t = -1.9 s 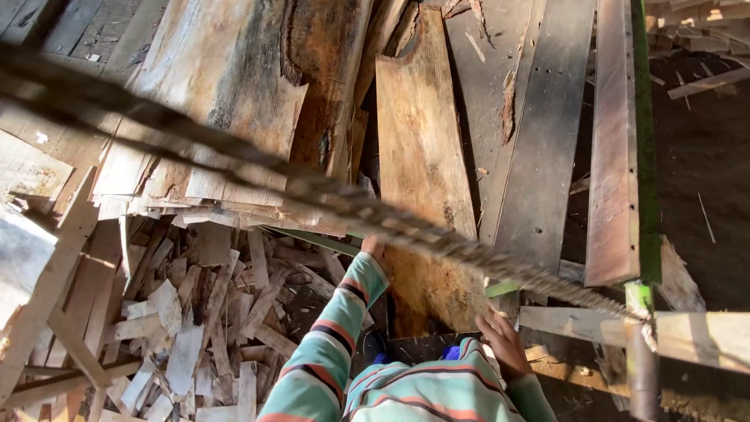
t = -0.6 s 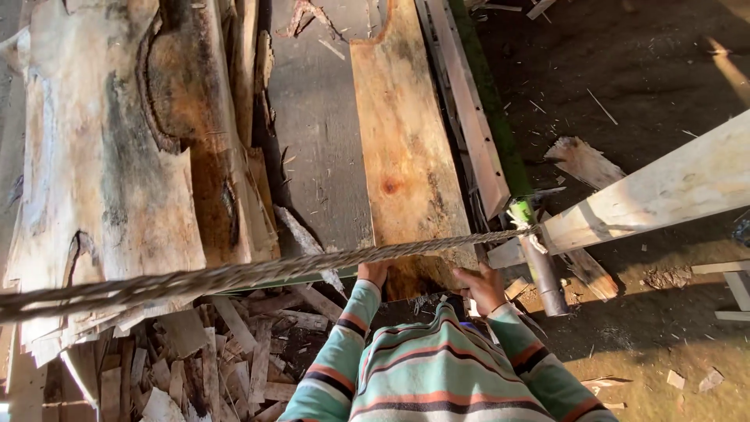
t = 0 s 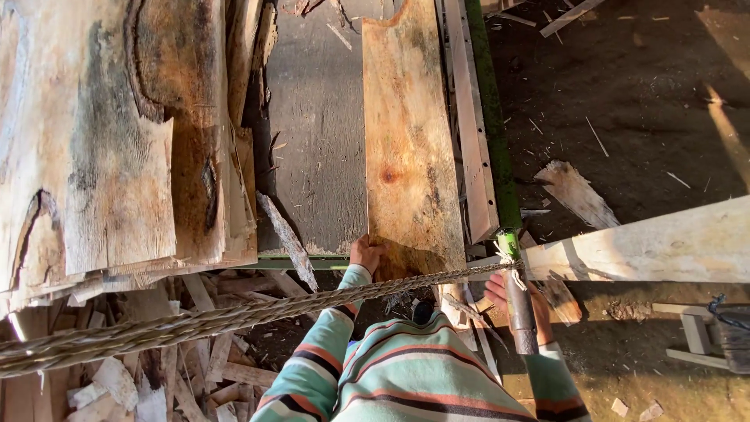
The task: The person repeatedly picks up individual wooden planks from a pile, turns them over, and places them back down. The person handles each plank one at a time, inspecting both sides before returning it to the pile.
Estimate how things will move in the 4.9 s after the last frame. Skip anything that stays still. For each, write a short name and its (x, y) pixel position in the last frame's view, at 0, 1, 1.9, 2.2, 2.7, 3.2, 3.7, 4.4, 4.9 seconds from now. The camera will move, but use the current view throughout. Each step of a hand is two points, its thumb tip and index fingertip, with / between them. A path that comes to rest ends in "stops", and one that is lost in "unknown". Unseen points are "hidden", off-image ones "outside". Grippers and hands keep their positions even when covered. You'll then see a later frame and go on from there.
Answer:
narrow veneer plank with a red knot: (410, 141) (414, 103) (407, 120) (372, 179) (358, 168) outside outside stops
cutter blade arm with green frame and pipe handle: (480, 123) (474, 111) (474, 119) (506, 122) hidden hidden hidden (546, 95) (546, 95)
left hand: (387, 244)/(372, 241) (397, 189)/(380, 181) (360, 210)/(364, 204) (335, 289)/(341, 278) (344, 302)/(339, 286) outside/(139, 414) outside (293, 341)/(292, 328) (179, 312)/(179, 301)
right hand: (519, 280)/(503, 272) (494, 280)/(504, 273) (483, 293)/(510, 285) (511, 298)/(539, 290) (410, 310)/(411, 300) unknown

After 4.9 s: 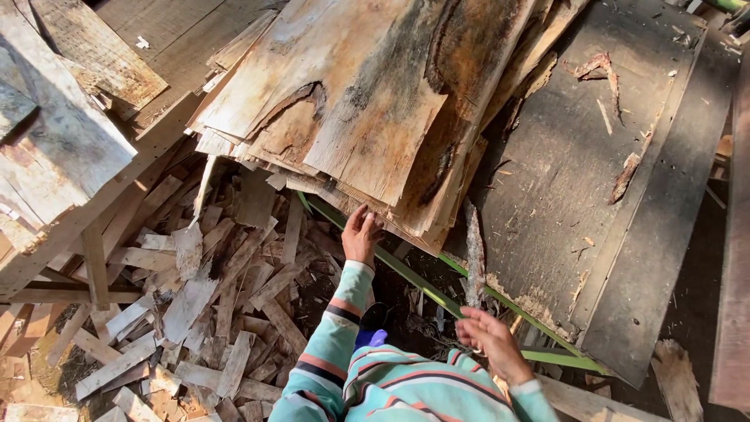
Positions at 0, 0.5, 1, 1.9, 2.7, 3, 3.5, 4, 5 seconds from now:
wide veneer sheet with curved notches: (346, 64) (346, 64) (346, 64) (338, 23) (387, 74) (392, 78) (398, 97) (487, 187) (540, 222)
grey bark strip: (473, 256) (475, 232) (574, 246) hidden hidden hidden hidden hidden hidden
curved reddish bark strip: (436, 47) (436, 47) (436, 47) (436, 47) (473, 74) (480, 77) (488, 81) (561, 155) (587, 213)
left hand: (371, 214)/(367, 206) (340, 179)/(340, 170) (341, 173)/(338, 163) (298, 190)/(309, 187) (261, 202)/(265, 207) (270, 207)/(276, 206) (360, 236)/(375, 235) (461, 293)/(455, 292) (459, 340)/(459, 333)
right hand: (468, 324)/(462, 311) (459, 249)/(481, 226) (548, 252)/(549, 243) (379, 170)/(393, 180) (455, 264)/(458, 264) (460, 256)/(457, 256) (487, 276)/(479, 269) (558, 386)/(549, 380) (630, 289)/(617, 283)

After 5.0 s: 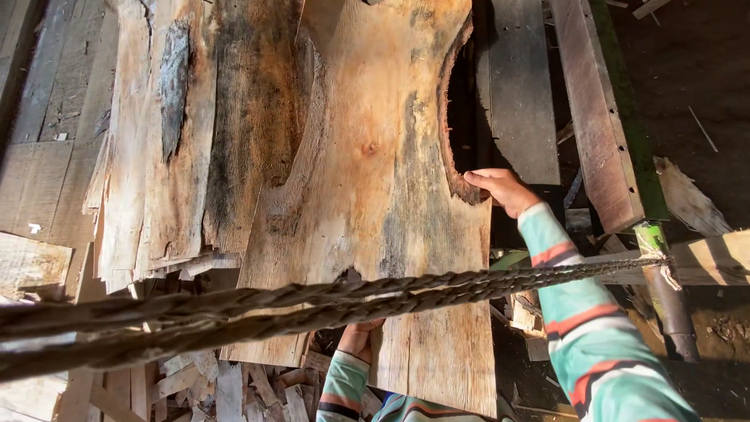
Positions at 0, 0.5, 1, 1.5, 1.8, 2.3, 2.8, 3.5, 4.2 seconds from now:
wide veneer sheet with curved notches: (369, 170) (371, 170) (368, 171) (367, 166) (379, 176) (404, 164) (402, 169) (405, 163) (424, 134)
curved reddish bark strip: (445, 117) (451, 118) (462, 133) (530, 150) (554, 216) hidden hidden hidden hidden
left hand: (381, 313)/(381, 305) (373, 314)/(377, 319) (373, 321)/(376, 326) (366, 308)/(370, 301) (387, 299)/(390, 292) (425, 283)/(430, 286) (388, 276)/(396, 272) (286, 344)/(311, 327) (357, 340)/(365, 335)
right hand: (470, 174)/(469, 172) (461, 189)/(462, 187) (506, 175)/(508, 174) (517, 209)/(524, 210) (536, 285)/(541, 280) (567, 315)/(561, 311) (546, 318)/(543, 313) (544, 322)/(542, 315) (549, 314)/(528, 288)

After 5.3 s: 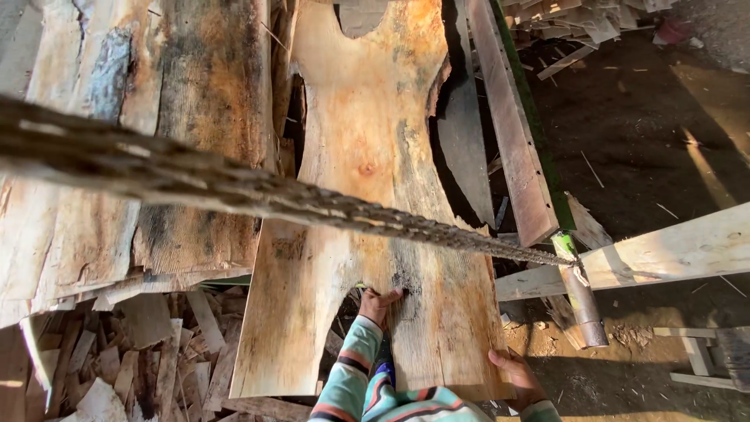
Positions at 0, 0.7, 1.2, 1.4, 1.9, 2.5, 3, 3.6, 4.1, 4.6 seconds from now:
wide veneer sheet with curved notches: (367, 182) (375, 169) (375, 156) (378, 150) (380, 155) (376, 95) (379, 91) (380, 115) (381, 98) (379, 102)
cutter blade arm with green frame and pipe handle: (516, 123) (502, 97) (492, 85) (488, 87) (483, 99) (492, 85) (492, 108) (503, 128) (488, 136) (502, 104)
left hand: (397, 289)/(395, 285) (394, 279)/(400, 283) (397, 262)/(396, 263) (409, 254)/(404, 257) (406, 255)/(402, 255) (404, 182)/(402, 179) (401, 165)/(387, 166) (398, 172)/(386, 169) (406, 169)/(397, 161) (402, 193)/(401, 191)
right hand: (493, 347)/(482, 344) (560, 269)/(542, 265) (545, 267)/(550, 262) (538, 276)/(543, 266) (501, 290)/(520, 279) (519, 271)/(536, 267) (517, 294)/(535, 277) (530, 288)/(545, 284) (490, 297)/(501, 288) (530, 292)/(549, 294)

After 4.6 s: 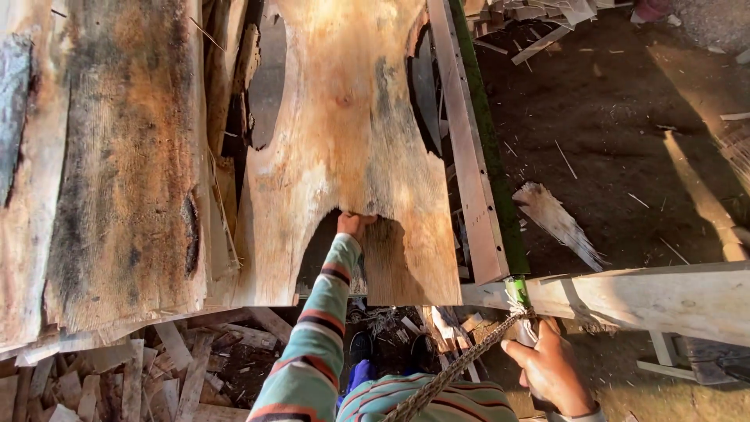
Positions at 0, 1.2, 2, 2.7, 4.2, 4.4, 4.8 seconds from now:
wide veneer sheet with curved notches: (343, 117) (346, 127) (325, 97) (338, 115) (349, 118) (341, 140) (344, 153)
left hand: (372, 217)/(372, 214) (287, 306)/(268, 274) (366, 292)/(361, 269) (386, 290)/(405, 295) (395, 275)/(388, 273) (391, 312)/(385, 312) (279, 350)/(271, 341)
right hand: (505, 344)/(525, 344) (424, 261)/(421, 278) (154, 302)/(170, 255) (439, 306)/(445, 294) (492, 320)/(477, 315) (460, 318)/(458, 312) (442, 333)/(446, 315)

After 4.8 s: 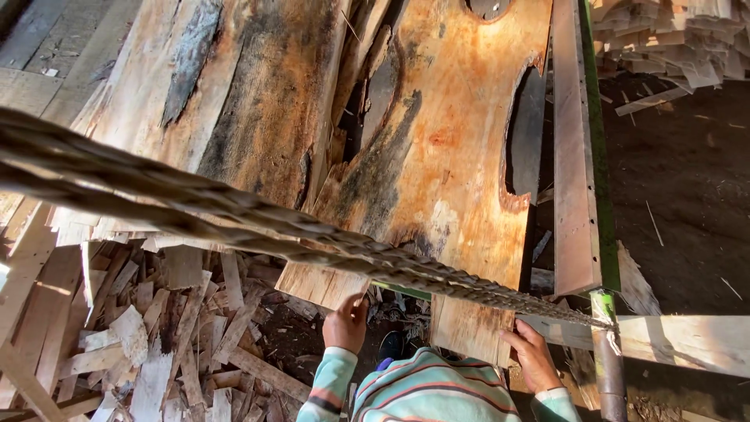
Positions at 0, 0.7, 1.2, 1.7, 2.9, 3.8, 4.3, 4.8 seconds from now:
wide veneer sheet with curved notches: (439, 150) (456, 169) (448, 183) (363, 165) outside stops
dark-stained veneer sheet: (279, 105) (279, 105) (279, 105) (279, 105) (279, 105) (279, 105) (279, 105) (278, 126)
left hand: (356, 296)/(350, 288) (333, 303)/(332, 300) (337, 280)/(330, 275) (254, 398)/(256, 366) (138, 354)/(136, 349) (230, 260)/(227, 248) (217, 246)/(227, 244) (207, 239)/(219, 243)
right hand: (503, 328)/(508, 317) (538, 354)/(558, 345) (518, 376)/(526, 373) (495, 353)/(491, 331) (126, 336)/(125, 327) (346, 358)/(348, 349) (286, 251)/(307, 235) (292, 239)/(313, 227)

